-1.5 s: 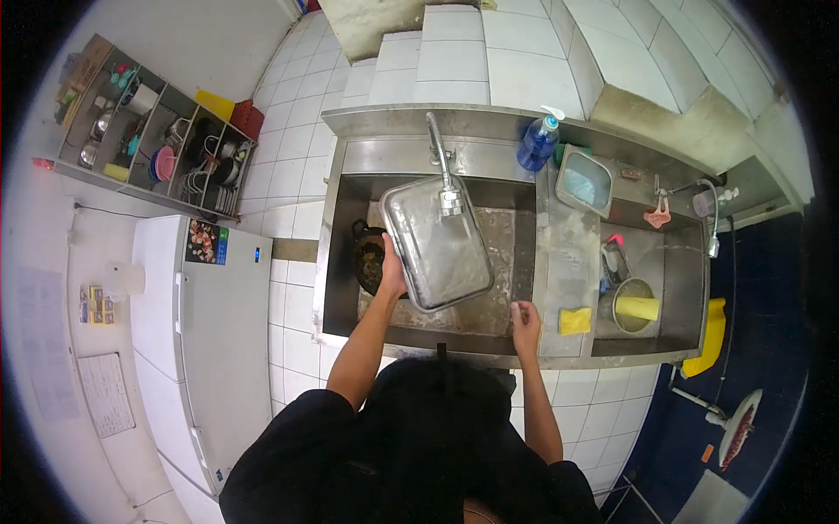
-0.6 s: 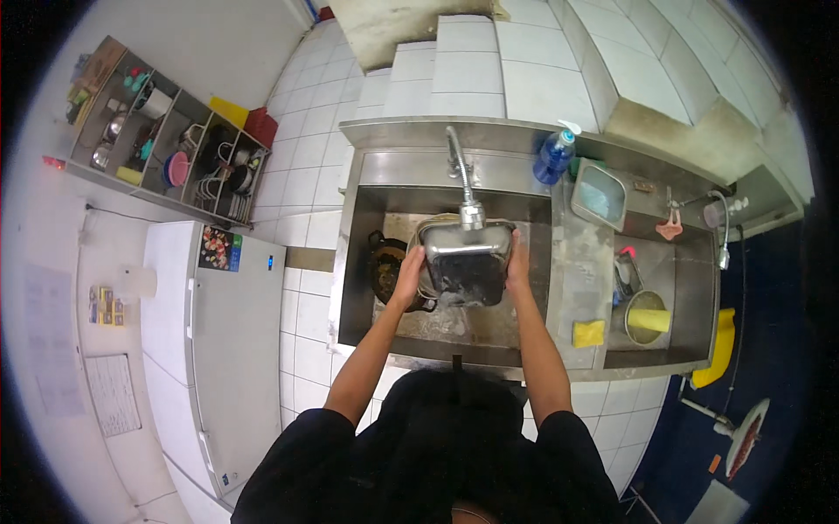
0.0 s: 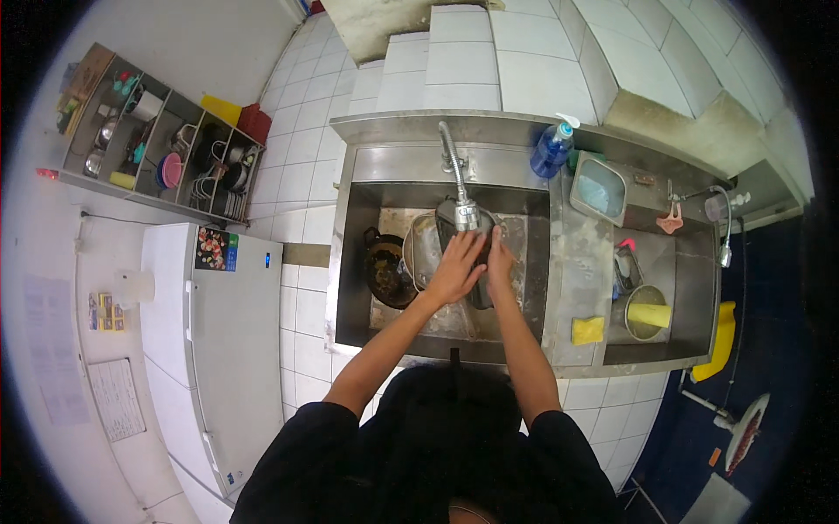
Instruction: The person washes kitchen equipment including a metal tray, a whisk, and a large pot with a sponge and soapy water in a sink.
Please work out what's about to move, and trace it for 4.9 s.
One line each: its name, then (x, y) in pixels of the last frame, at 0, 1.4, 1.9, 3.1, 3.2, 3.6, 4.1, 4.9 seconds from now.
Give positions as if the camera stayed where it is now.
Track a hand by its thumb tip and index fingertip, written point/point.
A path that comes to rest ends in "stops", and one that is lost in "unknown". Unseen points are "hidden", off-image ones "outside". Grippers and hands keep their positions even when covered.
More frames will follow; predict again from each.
rectangular stainless steel tray: (469, 249) (459, 263) (492, 243) (471, 259) (487, 265) (500, 267) (516, 256) (416, 245)
left hand: (483, 267)/(479, 235) (421, 284)/(431, 294) (438, 225)/(454, 223) (416, 240)/(411, 248) (411, 239)/(422, 245) (448, 235)/(459, 240) (453, 212)/(465, 216) (354, 264)/(377, 252)
right hand: (500, 228)/(487, 239) (499, 222)/(486, 229) (547, 268)/(530, 253) (533, 283)/(517, 284) (540, 285)/(523, 284) (561, 292)/(542, 282) (583, 282)/(563, 269) (492, 242)/(495, 236)

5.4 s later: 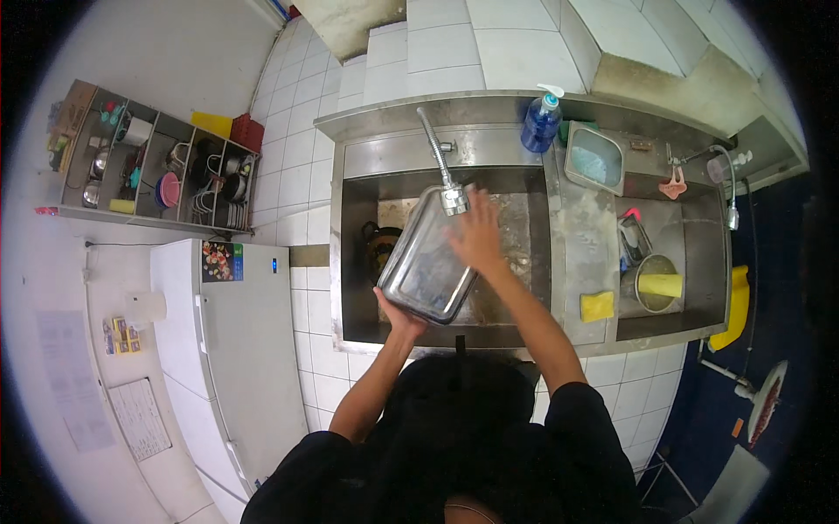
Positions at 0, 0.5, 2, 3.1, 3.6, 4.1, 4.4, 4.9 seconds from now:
rectangular stainless steel tray: (431, 255) (427, 253) (511, 216) (498, 277) (473, 266) (446, 276) (452, 284) (459, 271)
left hand: (375, 289)/(410, 274) (364, 287)/(396, 270) (465, 221)/(473, 225) (449, 213)/(454, 219) (432, 234)/(432, 246) (411, 276)/(413, 278) (418, 284)/(421, 287) (416, 272)/(422, 265)
right hand: (448, 229)/(460, 198) (488, 199)/(472, 203) (534, 237)/(542, 227) (540, 254)/(537, 249) (516, 248)/(515, 242) (472, 245)/(483, 251) (460, 237)/(480, 219) (477, 211)/(494, 201)

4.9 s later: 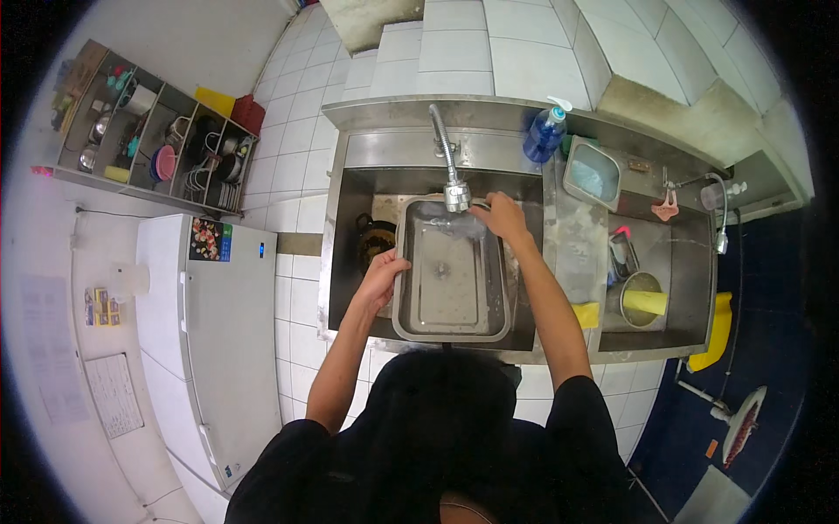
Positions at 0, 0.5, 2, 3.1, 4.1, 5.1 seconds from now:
rectangular stainless steel tray: (451, 269) (435, 260) (448, 214) (388, 207) (447, 213) (374, 281)
left hand: (410, 265)/(416, 258) (405, 280)/(397, 286) (414, 221)/(406, 224) (388, 249)/(379, 247) (427, 246)/(423, 241) (359, 286)/(351, 294)
right hand: (473, 212)/(491, 204) (469, 201)/(476, 200) (491, 205)/(491, 201) (459, 195)/(458, 179) (508, 219)/(506, 205) (473, 223)/(468, 226)

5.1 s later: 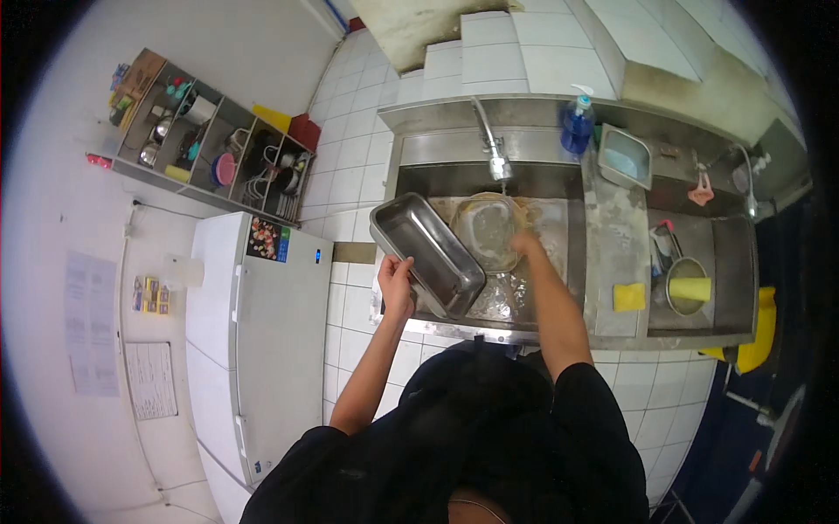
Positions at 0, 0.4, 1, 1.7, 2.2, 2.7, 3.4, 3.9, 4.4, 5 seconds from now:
rectangular stainless steel tray: (427, 253) (448, 252) (528, 253) (543, 491) outside outside outside outside outside hidden
left hand: (414, 258)/(405, 265) (443, 286)/(434, 296) (502, 338)/(497, 336) (520, 435)/(517, 432) outside outside outside outside outside outside
right hand: (521, 212)/(516, 217) (480, 297)/(480, 296) (472, 290)/(477, 271) (514, 499)/(522, 505) outside outside outside outside outside unknown

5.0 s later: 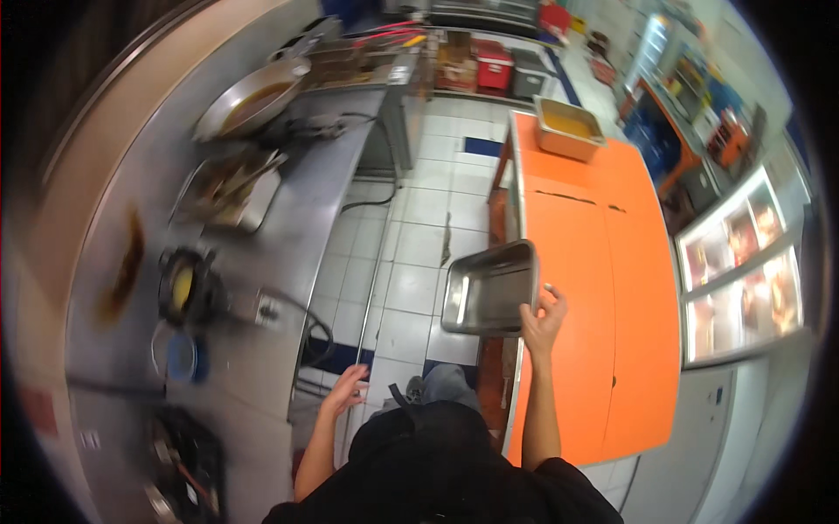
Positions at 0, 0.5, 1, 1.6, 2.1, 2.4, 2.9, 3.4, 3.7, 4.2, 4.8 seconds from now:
rectangular stainless steel tray: (490, 288) (506, 164) (558, 86) (567, 107) (563, 108) (575, 113) (575, 113) hidden hidden hidden hidden
left hand: (366, 374)/(369, 372) (471, 196)/(470, 194) (526, 97)/(530, 99) (544, 111)/(547, 117) (537, 106)/(530, 119) (535, 218)/(528, 226) (566, 451)/(565, 447) outside (541, 500)/(539, 494) outside outside
right hand: (533, 308)/(540, 311) (537, 172)/(545, 174) (608, 198)/(607, 203) (441, 277)/(432, 278) (471, 305)/(464, 309) (448, 410)/(441, 412) (416, 492)/(412, 495) (326, 501)/(318, 495) outside unknown

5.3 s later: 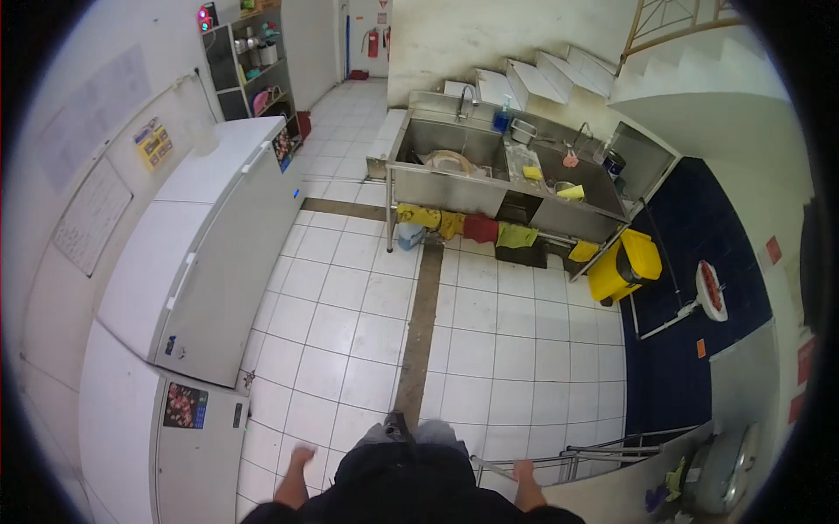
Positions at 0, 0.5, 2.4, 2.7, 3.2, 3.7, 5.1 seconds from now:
wire mesh strainer basket: (448, 162) (448, 162) (450, 175) (452, 165) (448, 168) (486, 149) (541, 193)
left hand: (319, 448)/(312, 453) (419, 244)/(419, 246) (428, 188)/(426, 189) (433, 182)/(430, 186) (432, 184)/(428, 188) (459, 159)/(458, 165) (438, 181)/(430, 183)
right hand: (511, 464)/(514, 460) (481, 399)/(478, 403) (464, 189)/(465, 193) (468, 182)/(469, 186) (466, 189)/(467, 193) (500, 165)/(501, 169) (547, 206)/(552, 215)

